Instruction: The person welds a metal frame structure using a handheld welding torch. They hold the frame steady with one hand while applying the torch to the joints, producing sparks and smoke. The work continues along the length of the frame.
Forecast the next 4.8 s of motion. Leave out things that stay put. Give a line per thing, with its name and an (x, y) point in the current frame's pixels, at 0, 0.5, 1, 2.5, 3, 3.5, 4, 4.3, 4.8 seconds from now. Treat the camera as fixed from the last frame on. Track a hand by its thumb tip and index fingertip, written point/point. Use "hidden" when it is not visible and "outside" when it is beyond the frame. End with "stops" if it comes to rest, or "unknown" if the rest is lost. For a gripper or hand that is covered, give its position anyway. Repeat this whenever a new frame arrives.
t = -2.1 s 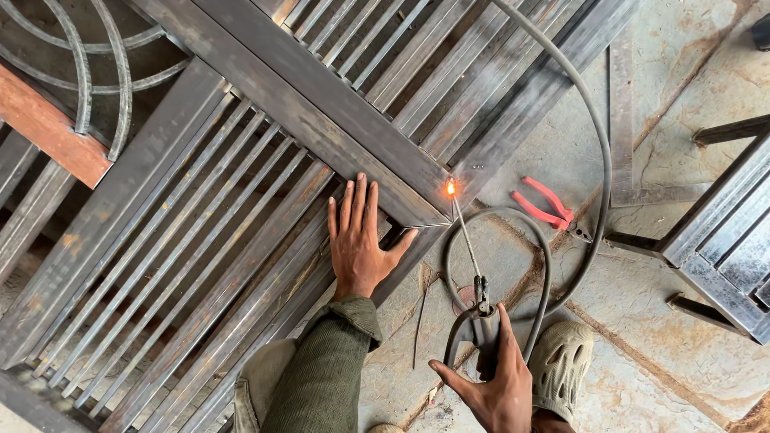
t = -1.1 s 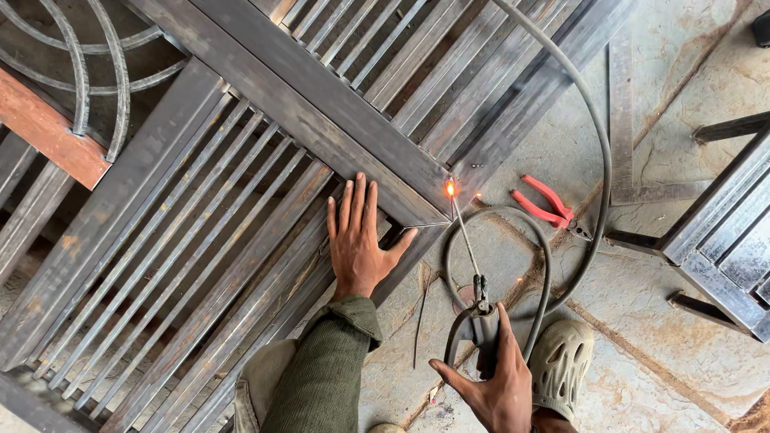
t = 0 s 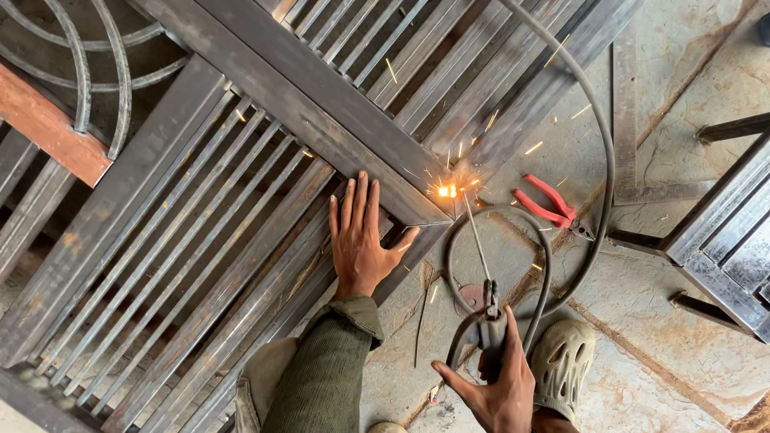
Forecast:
right hand: (435, 366)/(513, 305) (434, 360)/(505, 302) (439, 362)/(510, 302) (432, 356)/(494, 298) (435, 361)/(506, 298) (437, 360)/(512, 302) stops

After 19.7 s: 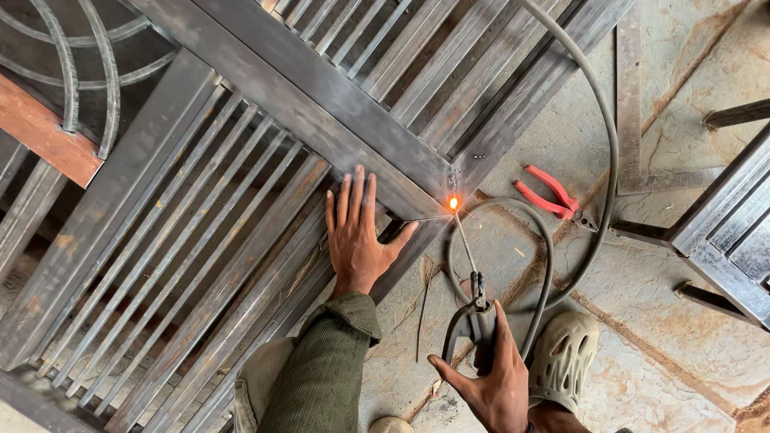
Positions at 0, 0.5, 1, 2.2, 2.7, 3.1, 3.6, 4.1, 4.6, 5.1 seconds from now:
black welding torch with electrode rod: (482, 321) (481, 318) (484, 320) (482, 320) (484, 321) (481, 321) (490, 321) (494, 317) (468, 320) (461, 319)
left hand: (416, 224)/(370, 174) (416, 223)/(368, 173) (416, 222)/(369, 174) (416, 225)/(370, 173) (417, 224)/(371, 173) (417, 224)/(369, 170) (417, 221)/(370, 172) (411, 213)/(370, 168) (368, 220)/(323, 193) (353, 232)/(304, 210)
right hand: (435, 359)/(503, 297) (433, 357)/(499, 298) (434, 356)/(502, 299) (435, 357)/(501, 301) (435, 358)/(503, 301) (431, 355)/(500, 298) (437, 353)/(508, 299) (438, 352)/(518, 301) (425, 357)/(491, 294) (421, 357)/(483, 290)

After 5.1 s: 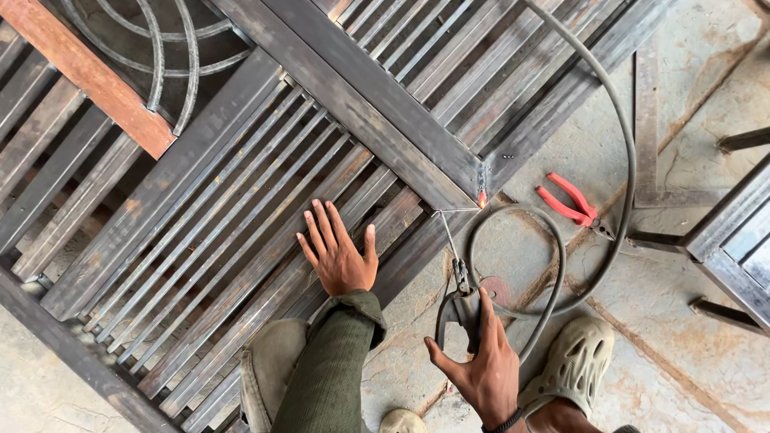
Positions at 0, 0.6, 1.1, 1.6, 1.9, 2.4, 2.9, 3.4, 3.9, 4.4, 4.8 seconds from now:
black welding torch with electrode rod: (467, 308) (467, 304) (466, 297) (465, 297) (467, 296) (462, 295) (465, 292) (463, 292) (467, 292) (466, 294) (481, 292)
left hand: (370, 225)/(326, 202) (370, 225)/(324, 202) (368, 224)/(323, 202) (368, 225)/(322, 203) (369, 227)/(323, 203) (367, 225)/(320, 203) (368, 224)/(322, 203) (367, 225)/(321, 202) (368, 224)/(323, 203) (369, 223)/(323, 201) (398, 252)/(355, 201)
right hand: (428, 342)/(488, 283) (428, 336)/(486, 280) (427, 336)/(482, 277) (428, 336)/(481, 279) (429, 334)/(484, 277) (424, 332)/(475, 274) (427, 330)/(480, 273) (426, 329)/(478, 271) (427, 331)/(481, 273) (429, 333)/(480, 277) (435, 328)/(497, 278)

